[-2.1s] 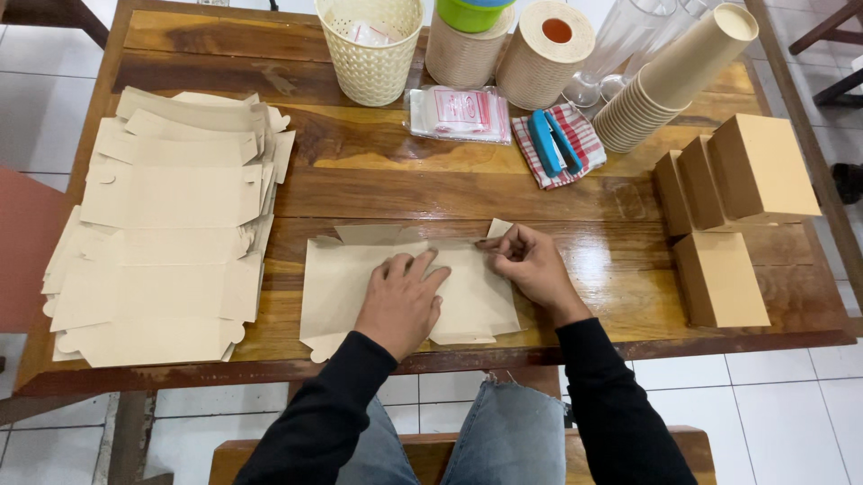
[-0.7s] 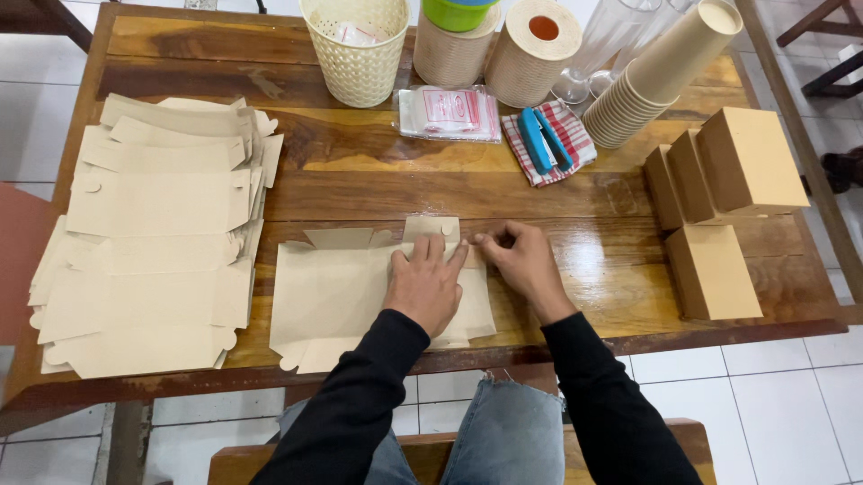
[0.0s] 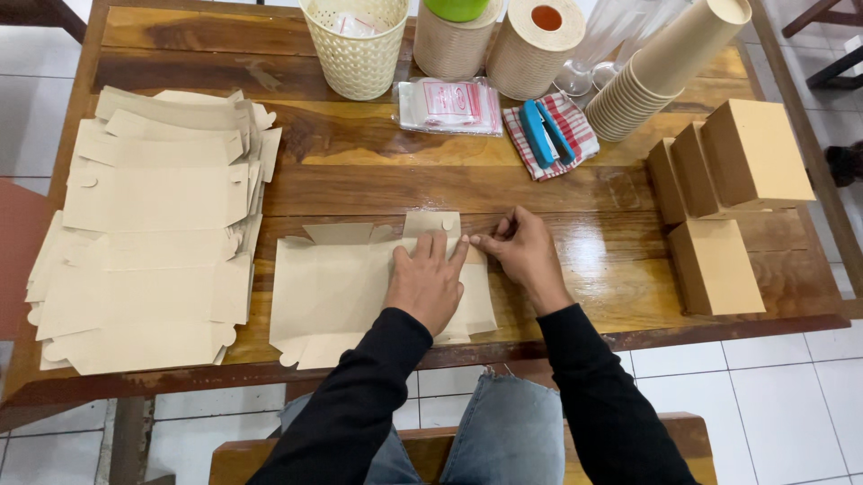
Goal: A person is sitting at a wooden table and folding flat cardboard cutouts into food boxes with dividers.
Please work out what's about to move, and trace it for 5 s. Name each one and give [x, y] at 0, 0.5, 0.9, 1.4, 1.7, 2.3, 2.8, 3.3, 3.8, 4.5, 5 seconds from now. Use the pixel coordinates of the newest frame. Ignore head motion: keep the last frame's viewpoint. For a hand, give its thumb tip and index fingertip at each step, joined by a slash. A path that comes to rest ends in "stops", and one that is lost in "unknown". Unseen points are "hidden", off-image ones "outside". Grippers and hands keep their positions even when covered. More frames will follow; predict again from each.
tan cardboard food box cutout: [382, 288] [382, 289] [383, 289] [386, 286] [391, 281] [446, 292] [449, 292] [446, 293] [443, 294] [448, 300] [452, 303]
left hand: [452, 280]/[464, 239] [445, 284]/[453, 243] [445, 286]/[449, 265] [389, 291]/[408, 264] [376, 297]/[382, 267] [406, 297]/[400, 297] [399, 262]/[385, 223] [399, 194]/[386, 180] [409, 179]/[411, 176] [401, 211]/[411, 198] [406, 217]/[422, 200]
right hand: [476, 243]/[498, 234] [489, 236]/[506, 229] [498, 252]/[507, 237] [486, 256]/[502, 244] [479, 281]/[483, 261] [454, 306]/[430, 278] [499, 261]/[507, 223] [511, 215]/[514, 198] [492, 200]/[490, 188] [489, 225]/[494, 204] [491, 225]/[501, 214]

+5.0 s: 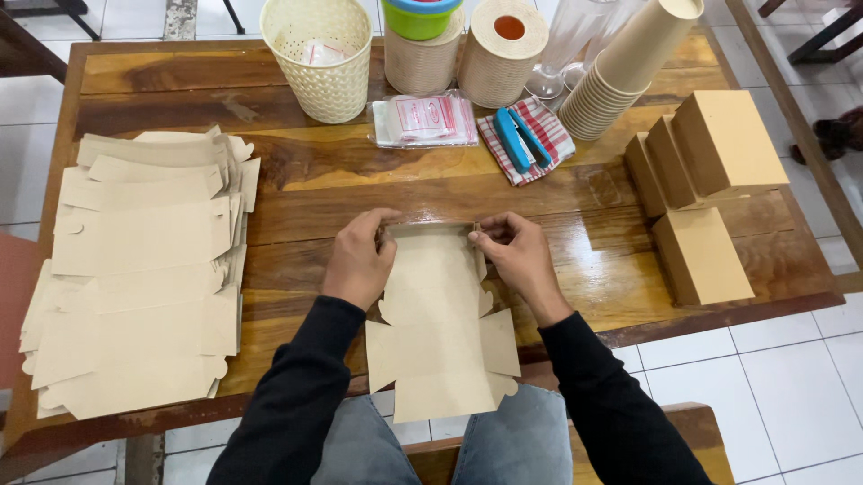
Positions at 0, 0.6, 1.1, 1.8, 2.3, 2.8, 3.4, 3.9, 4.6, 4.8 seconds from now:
left hand: [385, 235]/[400, 217] [469, 233]/[473, 227] [479, 225]/[477, 227] [479, 228]/[478, 230] [479, 231]/[483, 233] [481, 236]/[480, 232] [480, 233]/[480, 233] [469, 232]/[471, 234] [473, 249]/[469, 237] [470, 254]/[462, 241]
right hand: [471, 235]/[481, 223] [473, 234]/[479, 224] [473, 238]/[480, 225] [484, 236]/[492, 219] [488, 240]/[490, 219] [485, 235]/[490, 224] [482, 231]/[485, 227] [476, 241]/[481, 231] [479, 237]/[483, 228] [469, 237]/[481, 228]

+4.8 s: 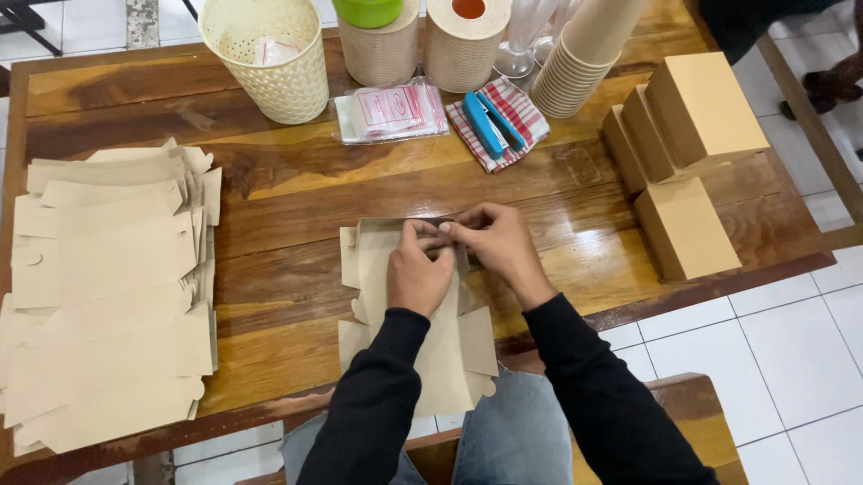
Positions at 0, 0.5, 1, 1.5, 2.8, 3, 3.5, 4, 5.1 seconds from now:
left hand: [445, 248]/[437, 236] [394, 240]/[391, 236] [336, 243]/[325, 234] [330, 245]/[314, 226] [342, 247]/[298, 227] [341, 246]/[293, 228] [340, 247]/[301, 227] [341, 244]/[320, 226] [336, 242]/[314, 225]
right hand: [443, 231]/[457, 219] [454, 221]/[447, 200] [388, 230]/[391, 222] [355, 243]/[359, 236] [357, 246]/[360, 241] [355, 245]/[357, 242] [360, 241]/[361, 240] [357, 242]/[360, 241] [353, 244]/[356, 246]

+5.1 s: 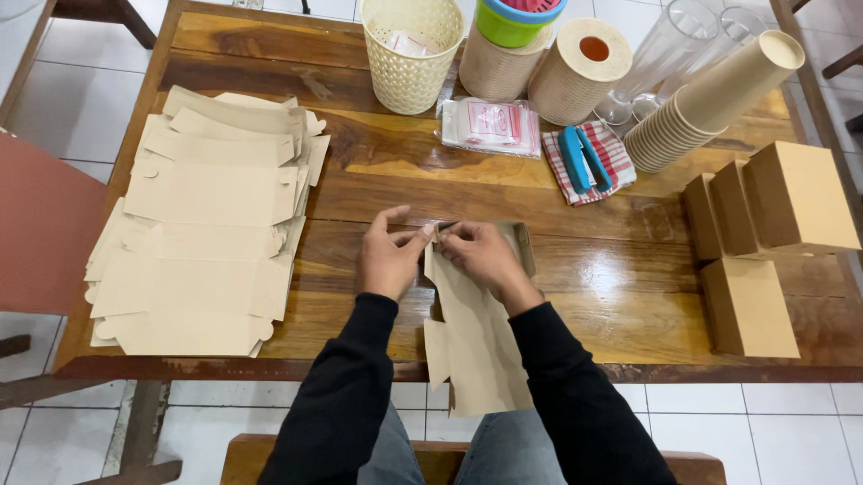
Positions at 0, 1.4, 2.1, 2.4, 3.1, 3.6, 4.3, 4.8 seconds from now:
left hand: [428, 231]/[407, 210] [427, 235]/[383, 210] [445, 235]/[436, 222] [442, 235]/[440, 222] [438, 231]/[440, 206] [436, 228]/[440, 208] [432, 228]/[439, 201] [448, 224]/[437, 189]
right hand: [438, 237]/[436, 240] [432, 246]/[434, 242] [446, 236]/[454, 230] [452, 241]/[455, 232] [527, 235]/[533, 229] [530, 236]/[534, 218] [532, 233]/[531, 228] [529, 233]/[537, 223]

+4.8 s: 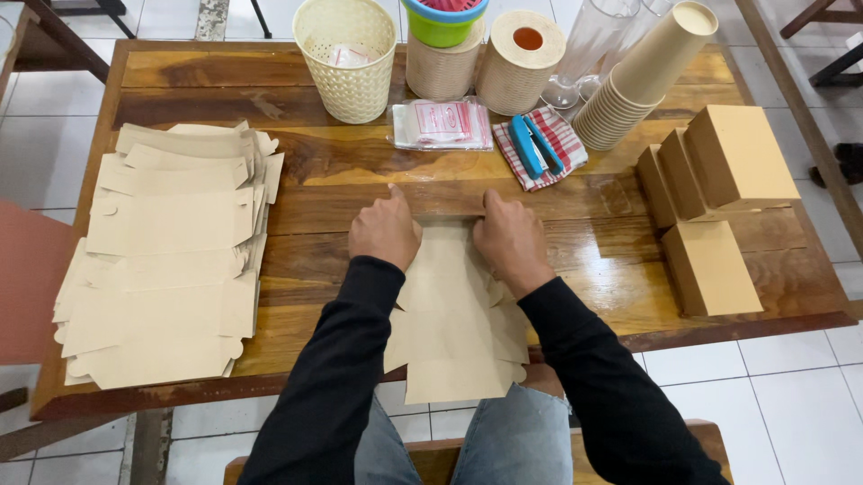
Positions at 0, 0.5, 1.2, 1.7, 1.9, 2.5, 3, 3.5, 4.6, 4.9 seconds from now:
left hand: [405, 224]/[391, 192] [418, 217]/[388, 188] [385, 296]/[381, 285] [458, 322]/[448, 312] [538, 342]/[499, 326] [506, 331]/[484, 291] [484, 316]/[460, 279] [480, 314]/[445, 273] [471, 315]/[418, 274] [476, 316]/[423, 272]
right hand: [484, 223]/[491, 212] [480, 220]/[497, 202] [522, 250]/[510, 261] [509, 264]/[504, 280] [499, 267]/[504, 276] [499, 271]/[499, 262] [490, 299]/[494, 283] [489, 308]/[489, 301] [487, 311]/[487, 307] [485, 311]/[490, 309]

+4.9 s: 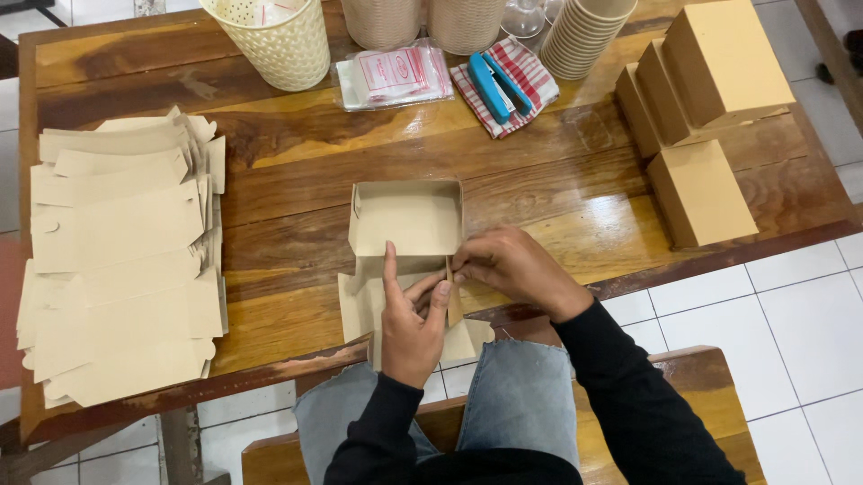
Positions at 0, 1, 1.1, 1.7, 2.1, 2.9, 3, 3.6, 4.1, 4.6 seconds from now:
tan cardboard food box cutout: [407, 272] [402, 276] [402, 275] [403, 275] [404, 274] [403, 275] [403, 276] [404, 276] [409, 258] [419, 238]
left hand: [443, 283]/[384, 245] [448, 282]/[387, 242] [449, 284]/[388, 241] [453, 283]/[392, 241] [455, 286]/[405, 243] [453, 285]/[400, 240] [452, 284]/[398, 239] [445, 295]/[388, 246] [382, 324]/[373, 326] [356, 283]/[324, 253]
right hand: [454, 277]/[458, 274] [467, 272]/[479, 254] [465, 270]/[472, 253] [458, 273]/[470, 250] [456, 275]/[464, 249] [469, 265]/[470, 251] [472, 261]/[471, 250] [447, 274]/[465, 249] [467, 253]/[462, 224] [474, 224]/[468, 191]

